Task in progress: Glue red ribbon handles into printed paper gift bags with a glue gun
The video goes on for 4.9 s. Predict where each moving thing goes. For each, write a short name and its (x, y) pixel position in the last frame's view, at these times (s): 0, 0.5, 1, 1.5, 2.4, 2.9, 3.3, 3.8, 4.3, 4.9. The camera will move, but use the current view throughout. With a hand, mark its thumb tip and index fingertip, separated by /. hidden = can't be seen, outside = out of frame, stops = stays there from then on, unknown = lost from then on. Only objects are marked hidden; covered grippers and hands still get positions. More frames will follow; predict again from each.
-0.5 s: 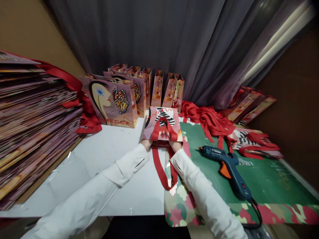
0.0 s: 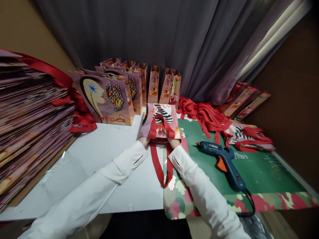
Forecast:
printed gift bag with red handles: (161, 123) (161, 123) (167, 120) (165, 137) (164, 149) (169, 144) (169, 145) (158, 169) (137, 170) (144, 171)

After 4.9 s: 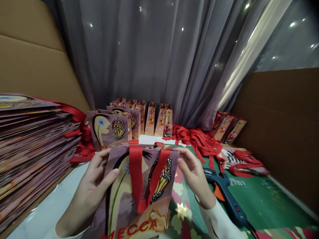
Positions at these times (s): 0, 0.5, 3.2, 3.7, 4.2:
printed gift bag with red handles: (138, 194) (139, 191) (100, 170) outside outside
left hand: (117, 165)/(121, 160) (121, 179)/(118, 171) (76, 187)/(96, 169) unknown
right hand: (178, 158)/(174, 152) (183, 170)/(176, 167) unknown

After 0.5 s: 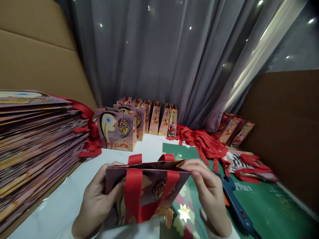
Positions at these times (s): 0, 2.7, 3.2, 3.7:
printed gift bag with red handles: (145, 189) (108, 166) outside outside
left hand: (127, 176)/(124, 168) (85, 181)/(104, 165) unknown

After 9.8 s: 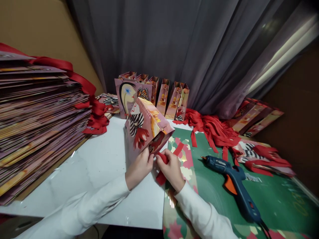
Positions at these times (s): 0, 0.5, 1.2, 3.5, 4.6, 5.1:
printed pink gift bag: (147, 128) (147, 128) (149, 128) hidden (156, 131) (155, 132)
red ribbon handle: (164, 166) (163, 165) (163, 166) (175, 172) (173, 167) (174, 168)
right hand: (159, 155)/(162, 161) (159, 155)/(161, 160) (160, 154)/(159, 157) (171, 157)/(174, 158) (168, 149)/(168, 152) (168, 151)/(169, 153)

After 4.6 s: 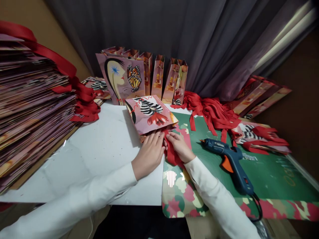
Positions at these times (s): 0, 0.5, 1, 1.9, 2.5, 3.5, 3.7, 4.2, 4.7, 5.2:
left hand: (164, 146)/(165, 134) (162, 136)/(164, 134) (159, 138)/(160, 137) (158, 137)/(159, 137) (158, 136)/(159, 136) (160, 139)/(160, 139) (160, 140)/(161, 139) (160, 140)/(162, 139) (162, 138)/(164, 136) (164, 139)/(169, 134)
right hand: (164, 134)/(165, 137) (164, 136)/(166, 138) (161, 143)/(164, 145) (163, 139)/(167, 146) (163, 139)/(166, 145) (162, 138)/(169, 147) (161, 139)/(169, 149) (162, 139)/(169, 148) (164, 139)/(168, 139) (166, 142)/(171, 142)

